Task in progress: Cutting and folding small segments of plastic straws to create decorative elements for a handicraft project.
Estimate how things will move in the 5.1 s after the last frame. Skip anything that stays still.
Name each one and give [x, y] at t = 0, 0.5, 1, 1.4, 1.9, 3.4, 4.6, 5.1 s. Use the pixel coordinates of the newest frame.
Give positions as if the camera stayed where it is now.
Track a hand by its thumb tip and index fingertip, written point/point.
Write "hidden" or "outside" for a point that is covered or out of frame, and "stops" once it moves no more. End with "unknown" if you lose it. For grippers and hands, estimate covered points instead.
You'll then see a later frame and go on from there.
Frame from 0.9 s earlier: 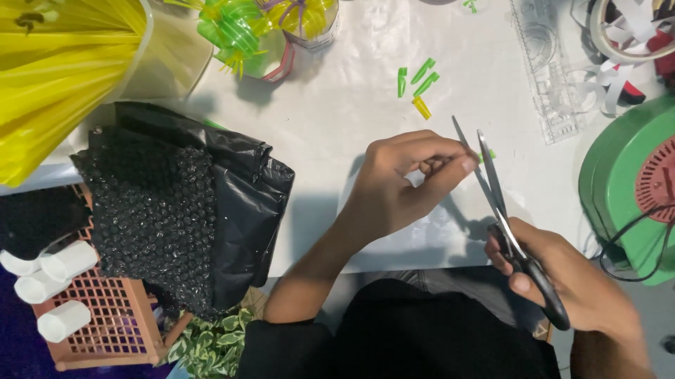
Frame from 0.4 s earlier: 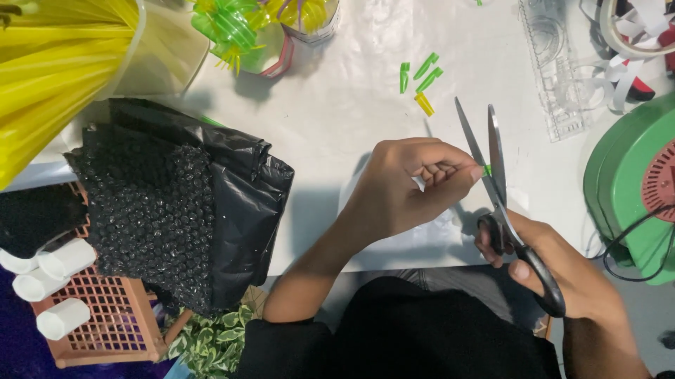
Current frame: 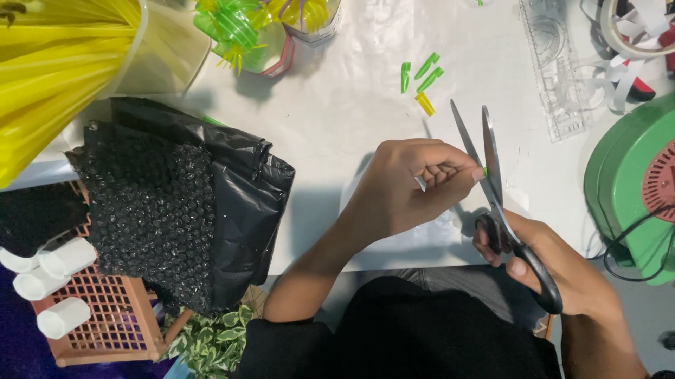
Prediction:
black-handled scissors: [503, 219] [500, 219] [501, 219] [512, 194] [462, 187] [456, 185] stops
small green straw piece: [484, 172] [480, 174] [483, 173] [477, 146] [470, 111] hidden hidden hidden
left hand: [476, 177]/[478, 181] [475, 176]/[477, 185] [473, 175]/[476, 184] [422, 103]/[427, 92] [460, 123]/[472, 103] [426, 95]/[426, 90] [381, 73]/[386, 54] [395, 88]/[397, 54]
right hand: [511, 259]/[484, 254] [507, 255]/[494, 262] [512, 261]/[487, 258] [495, 220]/[503, 223] [479, 217]/[498, 176] outside/[508, 3] [429, 46]/[433, 49] [430, 61]/[445, 67]

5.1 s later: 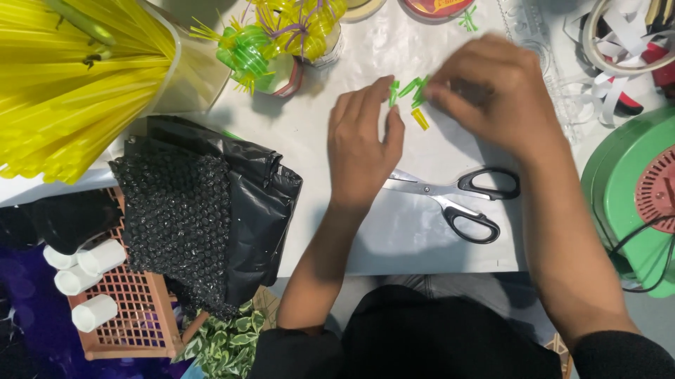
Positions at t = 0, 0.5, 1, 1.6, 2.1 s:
small yellow straw piece: [420, 119] [413, 131] [437, 115] [433, 106] [429, 107]
left hand: [391, 108]/[392, 78] [368, 113]/[384, 80] [429, 122]/[423, 114] [425, 116]/[428, 114] [419, 115]/[422, 119]
right hand: [422, 84]/[435, 89] [408, 139]/[415, 130] [429, 105]/[434, 98] [439, 104]/[440, 106] [433, 111]/[435, 111]

